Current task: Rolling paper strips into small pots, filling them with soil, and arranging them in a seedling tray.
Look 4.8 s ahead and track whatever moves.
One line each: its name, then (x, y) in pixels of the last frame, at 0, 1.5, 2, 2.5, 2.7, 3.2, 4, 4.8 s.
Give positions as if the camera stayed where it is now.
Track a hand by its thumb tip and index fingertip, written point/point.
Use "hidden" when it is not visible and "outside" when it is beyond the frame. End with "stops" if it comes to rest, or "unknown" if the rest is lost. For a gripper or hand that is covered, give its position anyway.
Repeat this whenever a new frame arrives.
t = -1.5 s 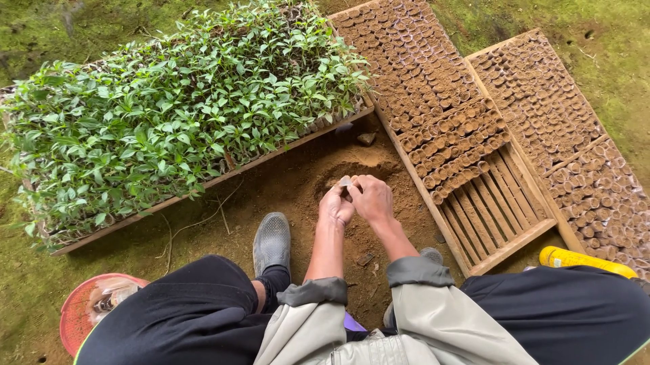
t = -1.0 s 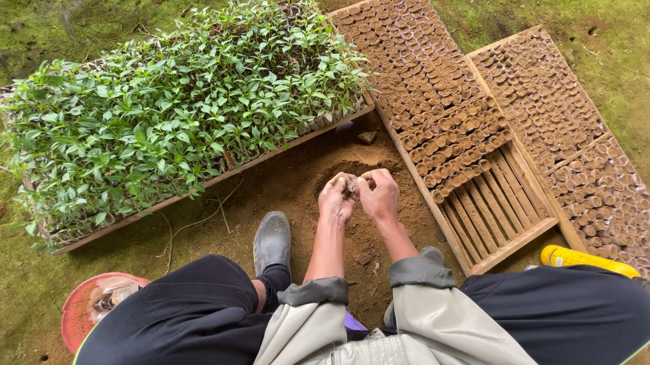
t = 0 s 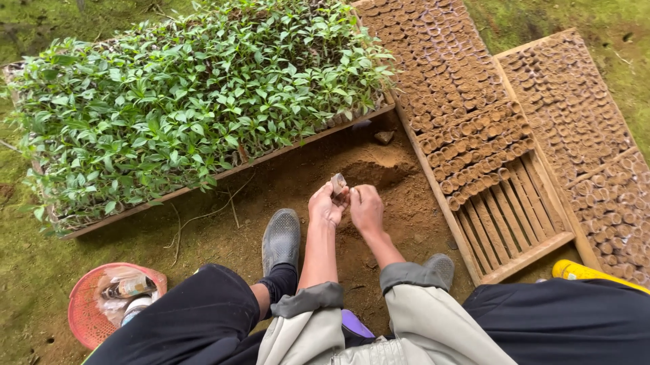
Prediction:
small rolled paper pot: (338, 184) (345, 186) (347, 191) (344, 189) (340, 190) (323, 188) (335, 184) (350, 193)
left hand: (328, 183)/(331, 181) (333, 178)/(339, 178) (336, 181)/(343, 180) (334, 182)/(340, 179) (327, 185)/(335, 182) (309, 187)/(317, 184) (319, 176)/(329, 173) (337, 183)/(343, 182)
right hand: (352, 192)/(350, 193) (361, 180)/(356, 173) (363, 186)/(356, 176) (356, 197)/(341, 190) (362, 194)/(356, 182) (320, 225)/(348, 205) (354, 184)/(350, 179) (362, 190)/(355, 179)

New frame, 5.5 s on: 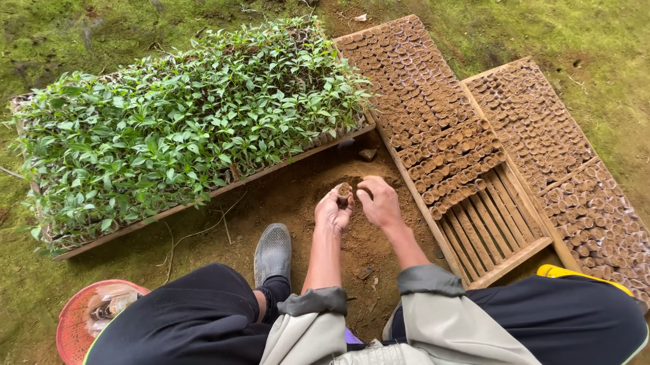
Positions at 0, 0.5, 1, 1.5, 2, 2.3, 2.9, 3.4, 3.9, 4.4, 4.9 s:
small rolled paper pot: (344, 193) (327, 184) (327, 180) (336, 181) (341, 185) (341, 186) (322, 189) (330, 188) (344, 188) (355, 186) (396, 193)
left hand: (333, 190)/(337, 188) (315, 184)/(322, 178) (316, 180)/(322, 174) (321, 178)/(329, 172) (328, 181)/(336, 174) (327, 182)/(336, 177) (309, 185)/(318, 185) (315, 183)/(324, 182) (329, 179)/(338, 177) (343, 179)/(352, 176) (387, 188)/(394, 186)
right hand: (359, 192)/(358, 188) (322, 230)/(340, 202) (339, 238)/(333, 228) (353, 181)/(351, 175) (347, 180)/(342, 174) (346, 178)/(350, 173) (329, 239)/(343, 222) (344, 215)/(343, 208) (356, 180)/(359, 174) (363, 182)/(371, 178) (417, 191)/(420, 189)

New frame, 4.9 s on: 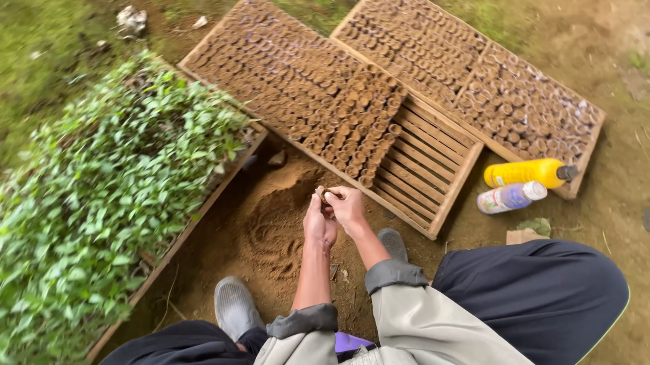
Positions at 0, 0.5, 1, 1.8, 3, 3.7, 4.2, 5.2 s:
small rolled paper pot: (324, 195) (398, 140) (393, 131) (407, 124) stops
small rolled paper pot: hidden hidden hidden hidden (300, 197) (299, 205) (297, 210) (294, 212)
left hand: (313, 194)/(319, 188) (359, 216)/(334, 190) (358, 215)/(336, 191) (319, 198)/(322, 190) (291, 205)/(292, 202) (294, 213)/(296, 211) (295, 216)/(302, 217) (296, 221)/(295, 221)
right hand: (340, 186)/(343, 181) (400, 138)/(400, 133) (394, 126)/(392, 125) (310, 162)/(311, 169) (301, 195)/(298, 206) (300, 207)/(300, 216) (296, 220)/(297, 214) (300, 218)/(297, 216)

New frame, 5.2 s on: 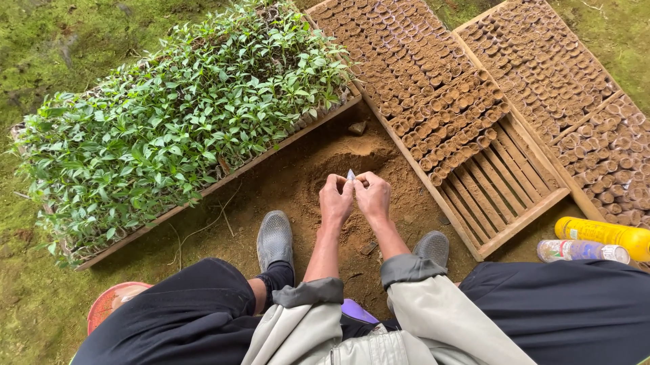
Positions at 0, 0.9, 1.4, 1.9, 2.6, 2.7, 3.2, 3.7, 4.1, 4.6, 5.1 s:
small rolled paper pot: (351, 176) (337, 189) (333, 192) (320, 194) (322, 189) (322, 190) (324, 194) (331, 185) stops
left hand: (351, 185)/(350, 185) (330, 182)/(334, 182) (324, 186)/(327, 186) (310, 191)/(312, 194) (310, 187)/(312, 188) (310, 186)/(312, 188) (315, 187)/(317, 188) (331, 196)/(325, 180) (331, 192)/(333, 189) stops
right hand: (354, 184)/(353, 182) (340, 190)/(342, 188) (337, 194)/(335, 189) (337, 211)/(352, 203) (339, 210)/(338, 208) (339, 194)/(338, 194) (328, 196)/(328, 193) (333, 191)/(333, 190) (336, 191)/(336, 189) (336, 185)/(335, 183) (337, 187)/(333, 180)

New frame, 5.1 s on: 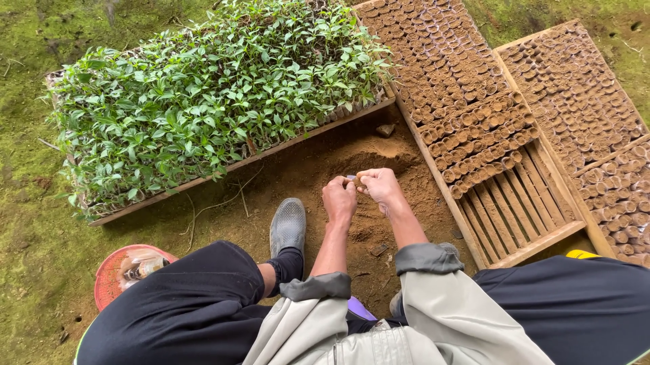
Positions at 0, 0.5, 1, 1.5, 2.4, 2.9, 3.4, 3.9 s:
small rolled paper pot: (351, 179) (355, 183) (349, 180) (338, 187) (328, 173) (333, 173) (341, 176) (342, 179)
left hand: (354, 186)/(356, 185) (353, 185)/(356, 183) (344, 178)/(346, 181) (326, 178)/(334, 175) (319, 171)/(323, 163) (321, 166)/(327, 160) (328, 167)/(334, 163) (328, 170)/(334, 166)
right hand: (362, 180)/(358, 172) (364, 182)/(367, 179) (354, 179)/(359, 167) (363, 178)/(369, 178) (320, 206)/(324, 184) (357, 193)/(357, 188) (355, 165)/(351, 159) (354, 171)/(348, 164)

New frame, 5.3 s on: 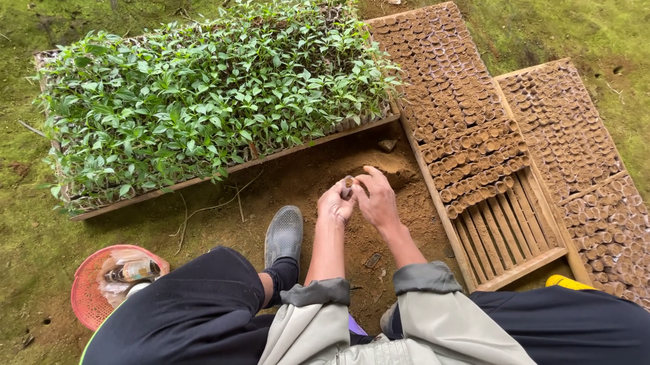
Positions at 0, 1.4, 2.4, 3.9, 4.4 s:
small rolled paper pot: (346, 190) (324, 167) (341, 179) (312, 173) (317, 169)
left hand: (338, 181)/(344, 179) (313, 161)/(320, 156) (330, 171)/(336, 168) (299, 172)/(305, 173) (305, 167)/(313, 162)
right hand: (355, 186)/(355, 179) (349, 200)/(350, 193) (356, 170)/(350, 163) (310, 206)/(326, 184) (340, 226)/(337, 223)

